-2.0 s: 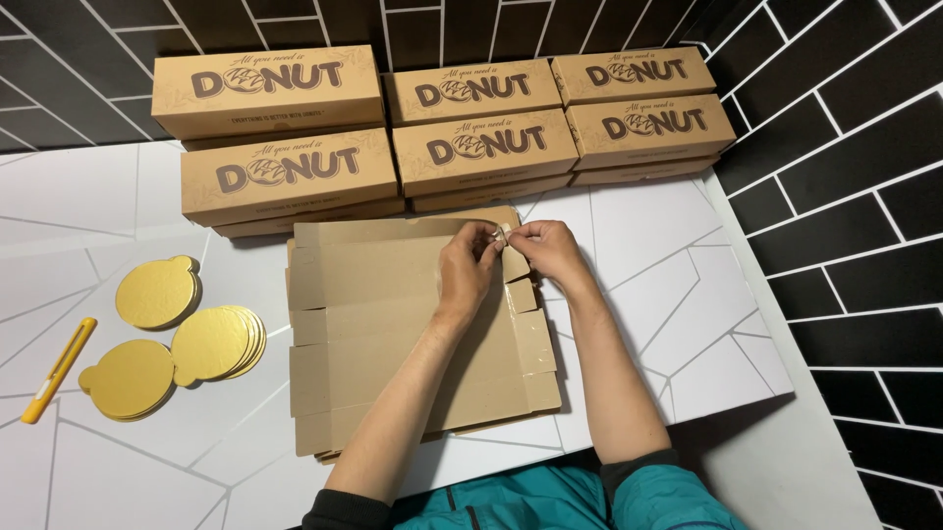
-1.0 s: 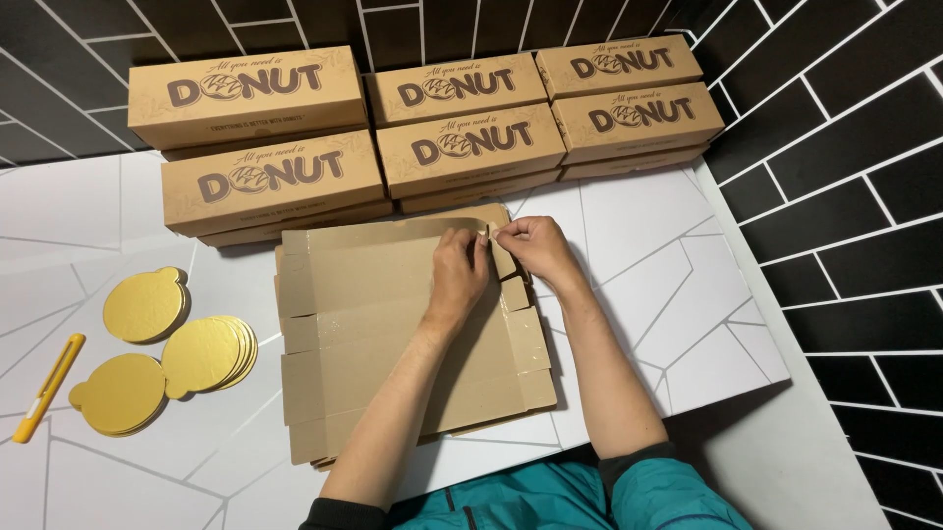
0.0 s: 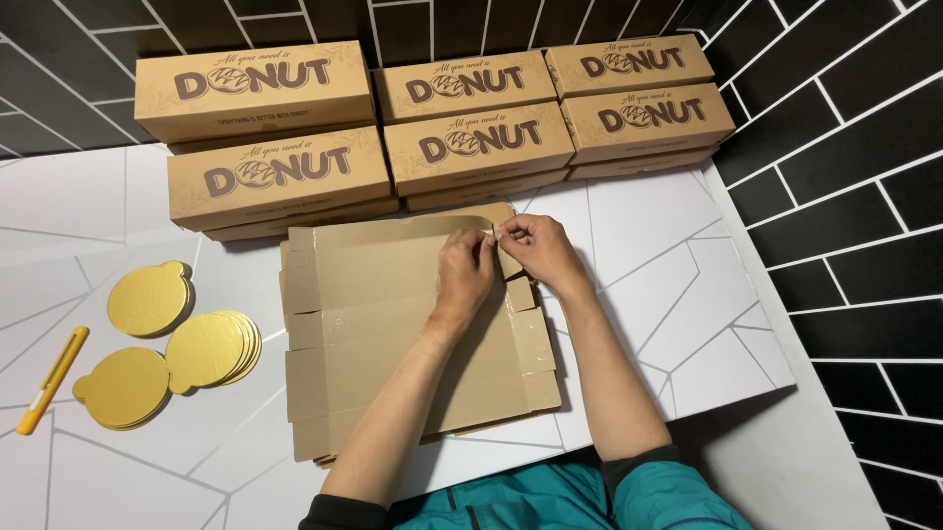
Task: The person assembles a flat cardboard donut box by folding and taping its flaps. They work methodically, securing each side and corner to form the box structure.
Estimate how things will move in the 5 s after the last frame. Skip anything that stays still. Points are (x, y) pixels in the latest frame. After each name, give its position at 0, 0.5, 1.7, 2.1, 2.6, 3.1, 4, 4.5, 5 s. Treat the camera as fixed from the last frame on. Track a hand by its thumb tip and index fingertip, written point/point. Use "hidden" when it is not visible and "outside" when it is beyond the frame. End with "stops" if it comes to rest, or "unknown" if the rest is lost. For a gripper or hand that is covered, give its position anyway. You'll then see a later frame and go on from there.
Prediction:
left hand: (488, 239)/(490, 242) (489, 242)/(489, 236) (487, 240)/(487, 246) (486, 241)/(487, 243) (489, 248)/(483, 239) (394, 244)/(378, 217) (303, 278)/(296, 266) (292, 279)/(293, 275) (290, 272)/(296, 273)
right hand: (499, 238)/(498, 235) (502, 237)/(496, 236) (493, 246)/(502, 235) (493, 241)/(500, 235) (496, 239)/(500, 238) (507, 228)/(504, 233) (295, 258)/(264, 231) (314, 249)/(301, 247) (308, 269)/(317, 249)

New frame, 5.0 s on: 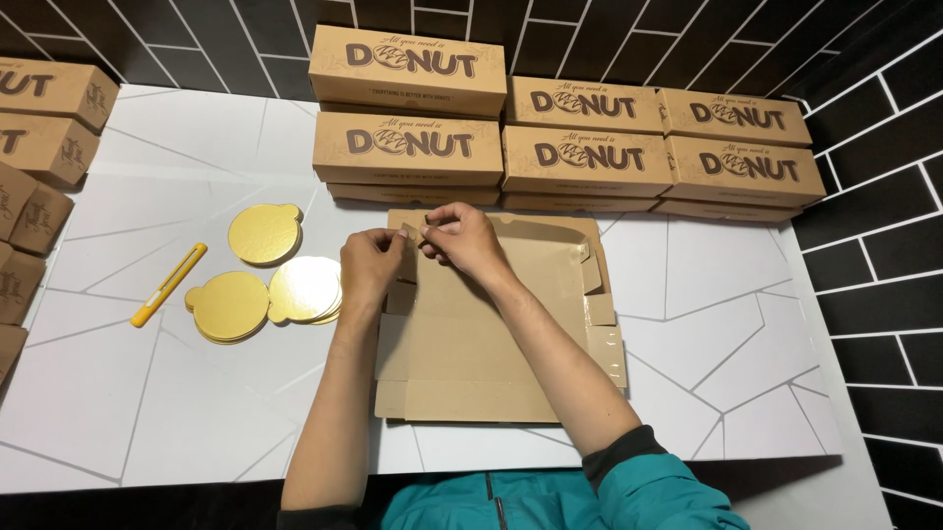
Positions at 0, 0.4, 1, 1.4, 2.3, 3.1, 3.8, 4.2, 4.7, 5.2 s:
left hand: (402, 233)/(403, 237) (401, 234)/(406, 236) (408, 235)/(411, 235) (408, 235)/(412, 236) (410, 235)/(414, 239) (409, 234)/(419, 242) (410, 234)/(420, 240) (414, 239)/(421, 246) (412, 242)/(416, 247) (422, 238)/(419, 245)
right hand: (422, 234)/(429, 219) (424, 243)/(428, 229) (433, 236)/(438, 221) (436, 229)/(435, 211) (428, 245)/(431, 237) (431, 247)/(432, 233) (435, 243)/(429, 232) (436, 249)/(430, 234) (432, 252)/(429, 234) (435, 244)/(431, 231)

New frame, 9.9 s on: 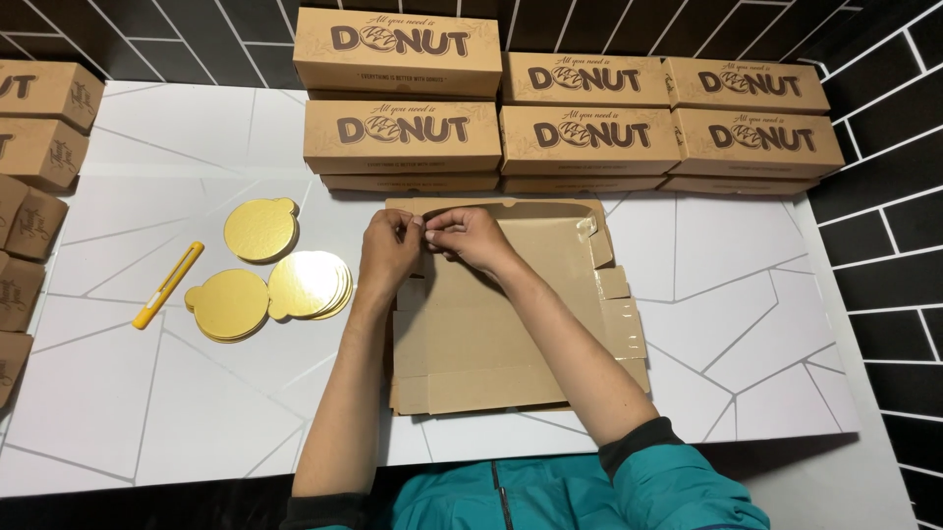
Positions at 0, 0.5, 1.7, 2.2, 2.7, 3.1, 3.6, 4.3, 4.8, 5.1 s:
left hand: (415, 218)/(419, 230) (421, 221)/(419, 233) (403, 238)/(394, 220) (412, 237)/(412, 219) (417, 236)/(401, 216) (413, 234)/(397, 214) (414, 232)/(396, 217) (414, 224)/(404, 214) (418, 223)/(414, 221) (416, 224)/(408, 217)

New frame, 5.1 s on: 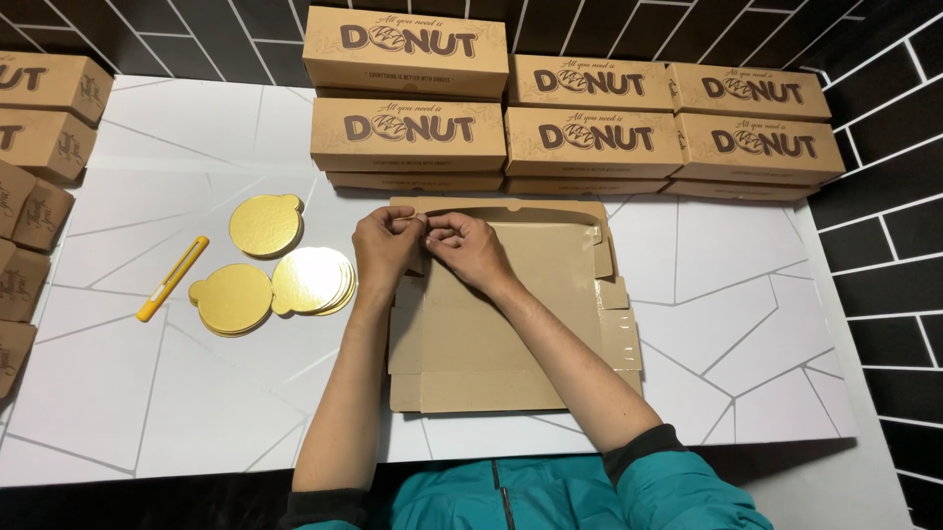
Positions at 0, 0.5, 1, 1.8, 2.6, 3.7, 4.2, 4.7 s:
right hand: (425, 246)/(427, 223) (428, 246)/(429, 221) (436, 230)/(430, 221) stops

